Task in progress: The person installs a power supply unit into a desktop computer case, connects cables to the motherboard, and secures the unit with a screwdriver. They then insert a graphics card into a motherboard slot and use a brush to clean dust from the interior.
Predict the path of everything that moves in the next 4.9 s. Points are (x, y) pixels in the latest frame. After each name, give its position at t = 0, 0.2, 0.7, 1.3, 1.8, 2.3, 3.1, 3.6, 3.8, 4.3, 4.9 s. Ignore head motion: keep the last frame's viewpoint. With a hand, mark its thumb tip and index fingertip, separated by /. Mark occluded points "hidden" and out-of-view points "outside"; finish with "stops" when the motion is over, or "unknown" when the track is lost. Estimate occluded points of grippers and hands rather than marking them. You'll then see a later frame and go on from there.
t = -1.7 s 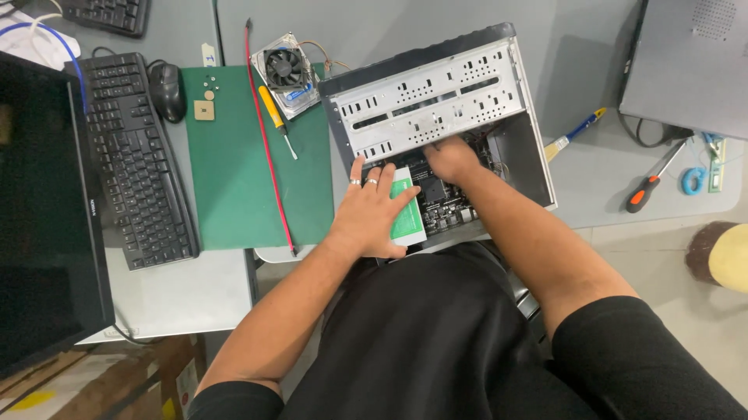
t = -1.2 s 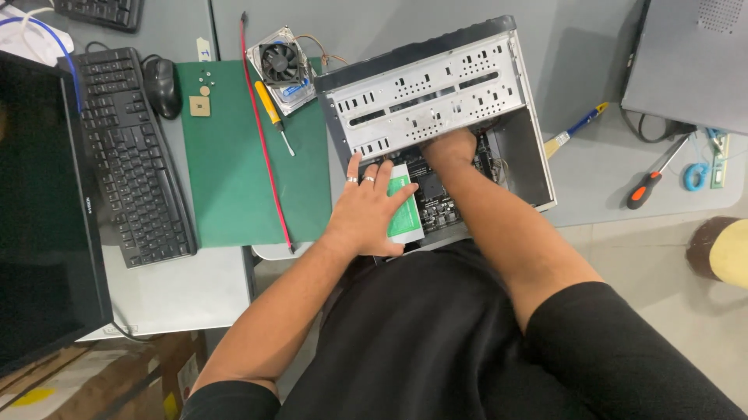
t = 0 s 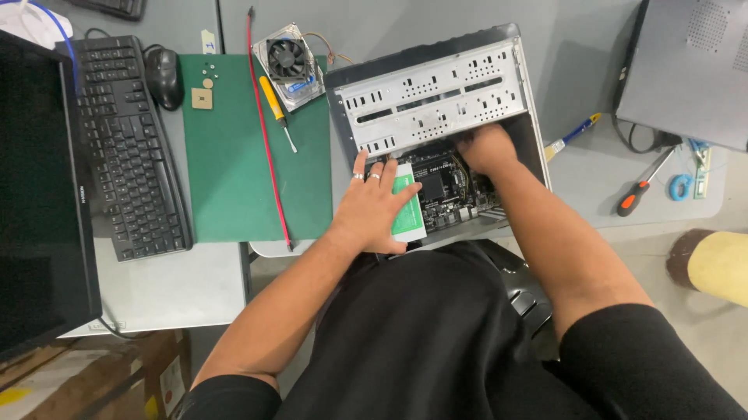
yellow and black power cable: (463, 175) (463, 175) hidden hidden hidden hidden hidden hidden hidden (476, 148) (470, 172)
right hand: (458, 143)/(470, 143) (453, 146)/(465, 147) (422, 162)/(427, 160) (428, 151)/(430, 145) (435, 148)/(436, 145) (436, 154)/(435, 150) (437, 155)/(436, 153) (442, 157)/(446, 157) (451, 166)/(443, 151) (487, 162)/(491, 155) (472, 197)/(466, 195)

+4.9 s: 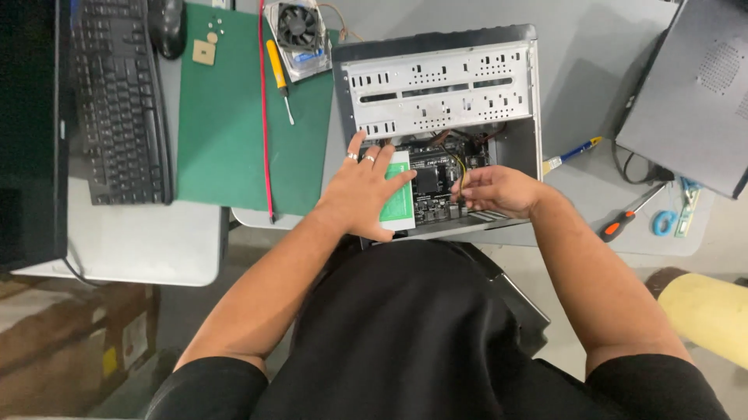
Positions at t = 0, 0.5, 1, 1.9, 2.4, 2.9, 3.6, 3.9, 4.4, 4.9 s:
yellow and black power cable: (463, 170) (452, 178) (451, 168) (425, 172) (424, 171) (424, 174) (423, 169) (429, 172) stops
left hand: (394, 235)/(413, 173) (400, 236)/(416, 173) (398, 237)/(414, 168) (393, 238)/(412, 169) (393, 241)/(410, 168) (394, 240)/(411, 167) (389, 241)/(409, 167) (393, 232)/(413, 167) (400, 233)/(413, 174) (381, 193)/(384, 173)
right hand: (461, 196)/(455, 193) (450, 199)/(442, 198) (446, 185)/(445, 192) (417, 214)/(413, 207) (412, 211)/(413, 208) (409, 214)/(422, 215) (407, 219)/(407, 210) (432, 214)/(432, 202) (455, 232)/(464, 215) (624, 211)/(644, 213)

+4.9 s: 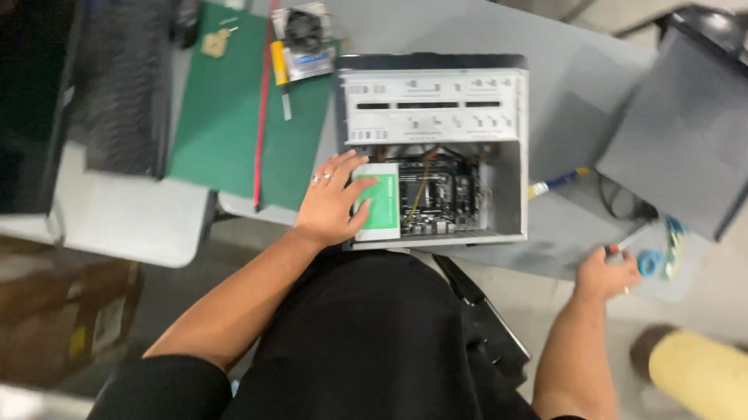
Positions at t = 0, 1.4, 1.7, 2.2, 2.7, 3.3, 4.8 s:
orange and black screwdriver: (615, 249) (442, 313) (433, 302) (421, 287) (447, 326) (464, 333) (410, 277)
small silver screw: hidden hidden hidden hidden (311, 158) (330, 131) (370, 194)
left hand: (368, 199)/(374, 181) (233, 20)/(231, 33) (242, 36)/(239, 36) (257, 122)/(257, 119) (317, 164)/(304, 158) (327, 131)/(331, 137) (376, 187)/(366, 197)
right hand: (609, 248)/(628, 252) (431, 320)/(447, 322) (424, 309)/(440, 309) (410, 296)/(425, 293) (439, 340)/(452, 329) (453, 350)/(468, 335) (413, 298)/(419, 277)

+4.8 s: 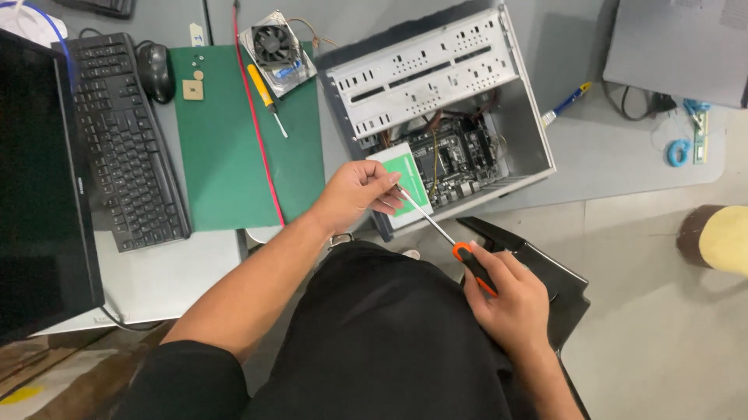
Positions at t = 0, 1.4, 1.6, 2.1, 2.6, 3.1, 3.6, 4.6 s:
orange and black screwdriver: (462, 251) (477, 300) (474, 301) (461, 289) (460, 282) (463, 235) (465, 240) (435, 260)
small silver screw: (396, 186) (451, 242) (447, 242) (439, 232) (440, 227) (471, 166) (468, 173) (449, 246)
left hand: (400, 177)/(394, 189) (430, 241)/(435, 166) (424, 240)/(433, 165) (421, 231)/(427, 158) (427, 231)/(422, 156) (423, 239)/(419, 168) (421, 254)/(426, 176) (419, 249)/(425, 179)
right hand: (471, 270)/(471, 248) (483, 316)/(472, 304) (479, 316)/(468, 306) (466, 304)/(457, 291) (463, 294)/(453, 287) (463, 248)/(452, 240) (465, 252)/(454, 244) (424, 265)/(428, 261)

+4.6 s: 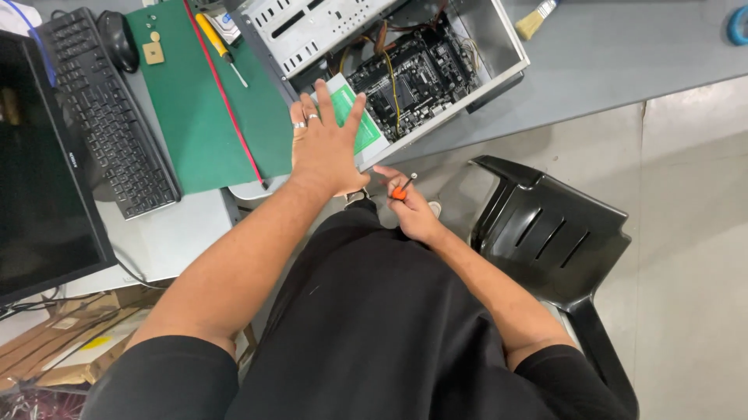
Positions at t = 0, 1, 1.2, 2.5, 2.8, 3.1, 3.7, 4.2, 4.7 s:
orange and black screwdriver: (400, 192) (398, 188) (398, 187) (402, 182) (406, 186) (402, 191) (418, 204) (421, 217) (422, 221)
small silver screw: (414, 176) (449, 183) (450, 185) (440, 173) (425, 174) (424, 172) (405, 159) (384, 166) (382, 162)
left hand: (366, 178)/(360, 97) (366, 177)/(360, 91) (376, 173)/(359, 91) (363, 181)/(356, 96) (362, 181)/(362, 102) (366, 180)/(359, 101) (367, 181)/(361, 111) stops
right hand: (389, 200)/(391, 195) (381, 194)/(388, 191) (378, 191)/(386, 190) (387, 189)/(393, 189) (396, 195)/(396, 193) (389, 201)/(392, 199) (412, 213)/(415, 214) (423, 231)/(421, 228) (425, 235)/(426, 232)

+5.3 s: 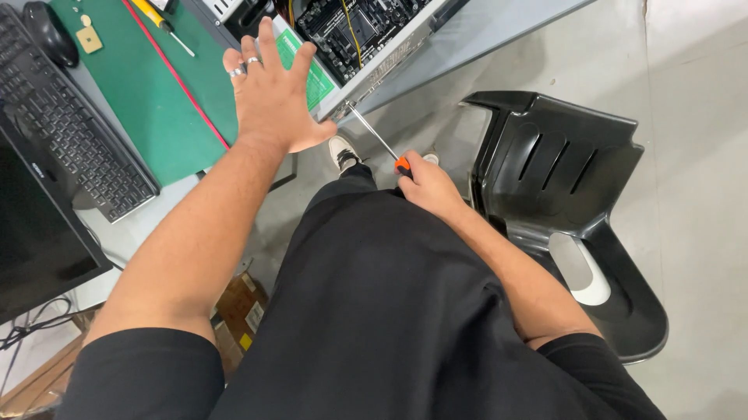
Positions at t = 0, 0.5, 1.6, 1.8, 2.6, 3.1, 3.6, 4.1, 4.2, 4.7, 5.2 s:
orange and black screwdriver: (402, 165) (405, 169) (397, 173) (394, 173) (394, 171) (393, 169) (392, 174) (391, 175) stops
power supply with green label: (303, 69) (300, 68) (292, 70) (293, 67) (290, 68) (289, 66) stops
left hand: (330, 128)/(308, 50) (329, 129)/(306, 49) (328, 127)/(306, 50) (326, 127)/(305, 49) (322, 126)/(303, 50) (322, 123)/(301, 47) (316, 126)/(299, 51) (309, 120)/(295, 48) stops
right hand: (408, 180)/(405, 177) (405, 180)/(417, 177) (390, 179)/(410, 184) (399, 167)/(390, 189) (400, 163)/(389, 186) (384, 171)/(393, 175) (382, 179)/(391, 183) (393, 171)/(392, 186) (384, 156)/(374, 189) (386, 169)/(385, 179) (375, 167)/(373, 183)

